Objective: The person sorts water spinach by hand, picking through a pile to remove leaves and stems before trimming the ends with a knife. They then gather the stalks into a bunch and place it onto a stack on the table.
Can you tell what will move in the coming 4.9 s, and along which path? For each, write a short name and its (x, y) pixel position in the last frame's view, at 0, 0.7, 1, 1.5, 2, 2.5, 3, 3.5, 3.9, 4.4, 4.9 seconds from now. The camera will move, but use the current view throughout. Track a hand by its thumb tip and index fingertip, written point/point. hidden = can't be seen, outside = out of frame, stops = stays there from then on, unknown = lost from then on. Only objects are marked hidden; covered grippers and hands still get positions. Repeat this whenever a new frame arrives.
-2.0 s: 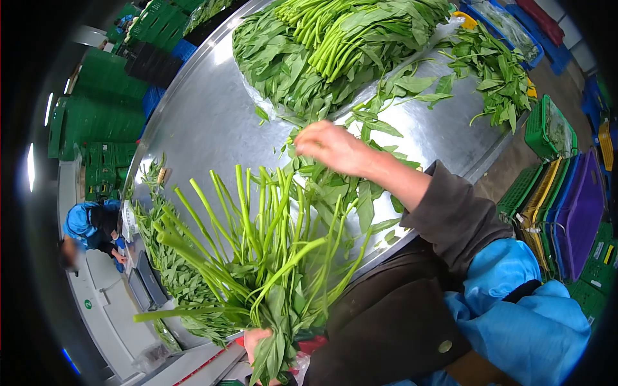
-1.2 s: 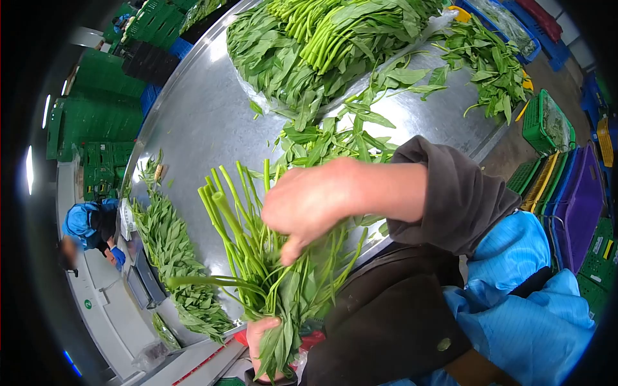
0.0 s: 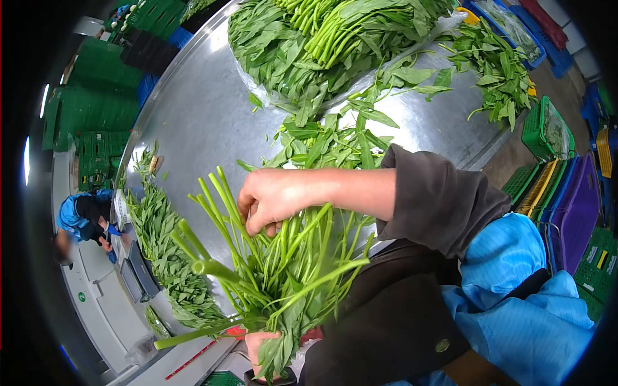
bunch of water spinach stalks: (280, 280) (284, 275) (284, 276) (282, 272) (286, 277) (286, 277) (276, 265) (253, 270) (249, 278) (234, 288) (214, 285)
left hand: (271, 329)/(274, 314) (272, 331)/(274, 311) (272, 334)/(274, 314) (273, 327)/(271, 305) (275, 335)/(273, 316) (279, 334)/(278, 315) (264, 323)/(271, 296) (244, 319)/(252, 296) (239, 323)/(249, 299) (229, 330)/(243, 310) (213, 324)/(219, 300)
right hand: (256, 233)/(255, 225) (272, 234)/(272, 233) (271, 238)/(270, 236) (263, 148)/(259, 156) (258, 219)/(259, 208) (259, 212)/(264, 210) (277, 113)/(275, 114) (257, 186)/(258, 183) (249, 218)/(251, 212) (234, 254)/(241, 248) (247, 237)/(258, 219)

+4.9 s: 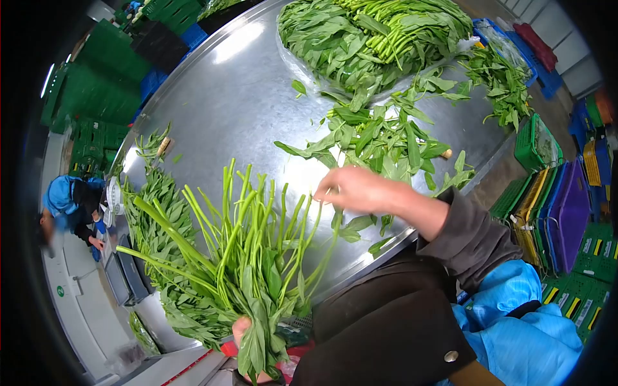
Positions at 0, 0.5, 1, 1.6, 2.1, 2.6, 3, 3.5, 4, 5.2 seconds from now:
bunch of water spinach stalks: (249, 272) (254, 278) (259, 285) (192, 280) (260, 207) (260, 223) (255, 227) (260, 231) (254, 234) (238, 236)
pile of loose spinach leaves: (381, 145) (381, 145) (380, 156) (377, 150) (392, 131) (379, 136) stops
left hand: (246, 323)/(252, 293) (256, 328)/(262, 297) (263, 340)/(265, 307) (202, 330)/(205, 307) (236, 260)/(231, 234) (260, 283)/(226, 241) (261, 234)/(243, 218) (261, 232)/(246, 218) (256, 235)/(238, 221) (312, 280)/(308, 274)
right hand: (316, 202)/(321, 188) (294, 240)/(287, 231) (341, 144)/(337, 129) (314, 235)/(298, 229) (340, 141)/(332, 126) (312, 149)/(317, 159) (303, 221)/(308, 215) (299, 243)/(291, 233) (308, 232)/(305, 226) (247, 183)/(241, 173)

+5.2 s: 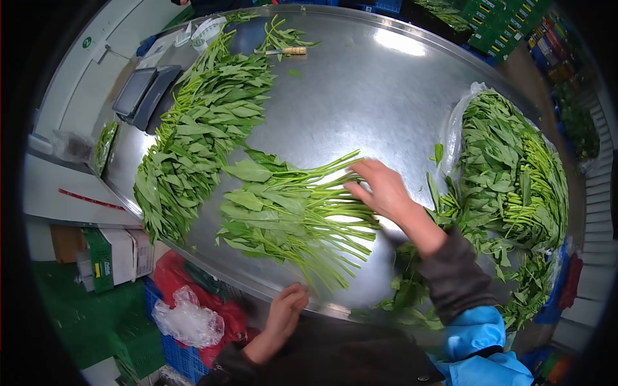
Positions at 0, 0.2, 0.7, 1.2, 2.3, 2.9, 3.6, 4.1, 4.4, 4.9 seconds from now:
bunch of water spinach stalks: (295, 212) (295, 213) (292, 221) (298, 233) (324, 240) (339, 235) (341, 220) (351, 214) (348, 214) (344, 209)
left hand: (301, 294)/(298, 284) (307, 283)/(307, 275) (313, 268)/(316, 262) (307, 285)/(302, 270) (256, 301)/(254, 281) (246, 313)/(257, 296) (326, 262)/(334, 258) (335, 269)/(338, 266) (333, 271)/(335, 267) (310, 266)/(315, 255)
right hand: (352, 188)/(356, 173) (324, 171)/(331, 154) (318, 257)/(334, 255) (318, 291)/(336, 261) (412, 289)/(410, 274) (439, 272)/(435, 261) (352, 261)/(345, 261) (347, 266)/(341, 268) (361, 280)/(372, 285) (350, 254)/(359, 248)

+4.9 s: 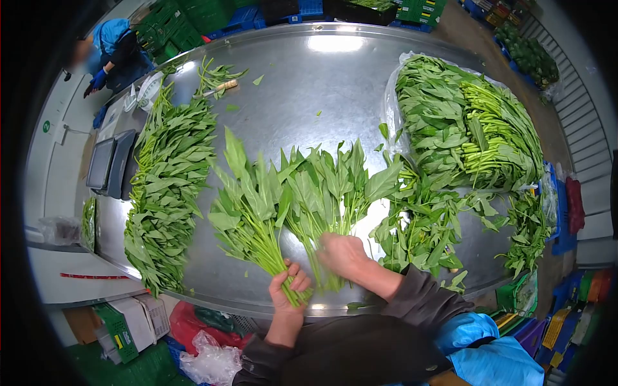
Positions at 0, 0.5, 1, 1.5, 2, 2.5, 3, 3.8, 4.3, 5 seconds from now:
left hand: (284, 273)/(286, 263) (314, 262)/(310, 258) (313, 262)/(309, 259) (311, 268)/(307, 264) (312, 269)/(307, 263) (309, 270)/(306, 267) (304, 278)/(302, 275) (303, 280)/(302, 276) (313, 269)/(309, 260) (305, 267)/(302, 255)
right hand: (320, 253)/(327, 245) (332, 243)/(336, 237) (338, 240)/(336, 238) (370, 219)/(365, 216) (286, 242)/(291, 236) (291, 253)/(295, 248) (292, 176)/(292, 173) (364, 158)/(371, 163) (334, 254)/(340, 249) (325, 244)/(321, 245)

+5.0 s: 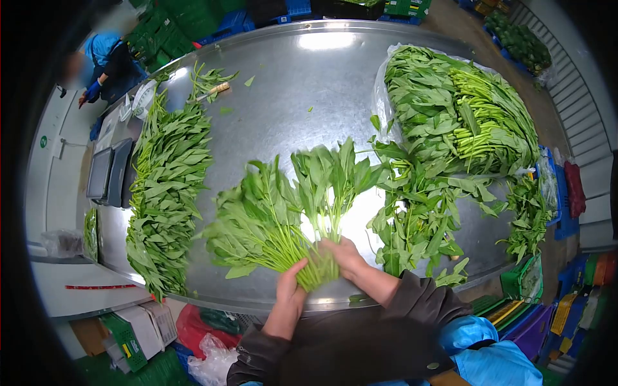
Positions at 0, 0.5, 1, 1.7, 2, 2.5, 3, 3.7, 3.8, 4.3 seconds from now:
bunch of water spinach stalks: (295, 217) (291, 215) (284, 217) (285, 219) (263, 210) (269, 231) (269, 231) (271, 239) (272, 241) (279, 241)
left hand: (304, 261)/(301, 250) (291, 263)/(302, 253) (289, 267)/(305, 253) (312, 273)/(319, 261) (286, 269)/(284, 254) (222, 279)/(221, 257) (224, 283)/(222, 259) (221, 281)/(225, 263) stops
right hand: (323, 237)/(319, 238) (314, 247)/(315, 246) (313, 262)/(324, 251) (321, 293)/(312, 285) (336, 273)/(330, 261) (397, 242)/(396, 230) (391, 237)/(388, 231) (243, 231)/(241, 209) (249, 215)/(249, 207) (245, 234)/(249, 218)

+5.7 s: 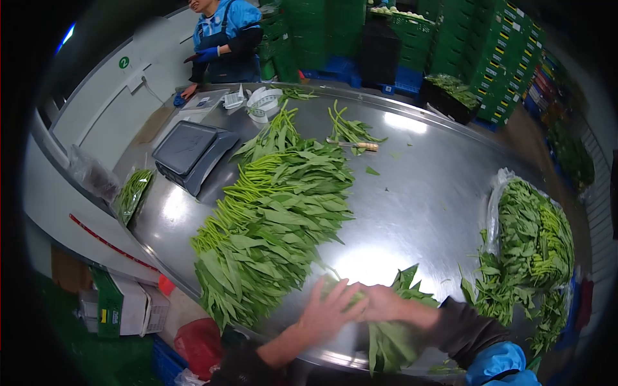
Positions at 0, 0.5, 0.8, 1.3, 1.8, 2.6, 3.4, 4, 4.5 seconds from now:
bunch of water spinach stalks: (384, 314) (346, 140) (333, 146) (314, 154) stops
pile of loose spinach leaves: (492, 294) (492, 294) (492, 294) (492, 294) (492, 294) (489, 317) (488, 308) stops
knife with wooden handle: hidden hidden hidden hidden hidden (513, 339) (520, 342) (499, 320) (499, 326)
left hand: (341, 314)/(355, 299) (301, 334)/(298, 329) unknown
right hand: (356, 319)/(354, 293) (298, 143)/(295, 120) unknown

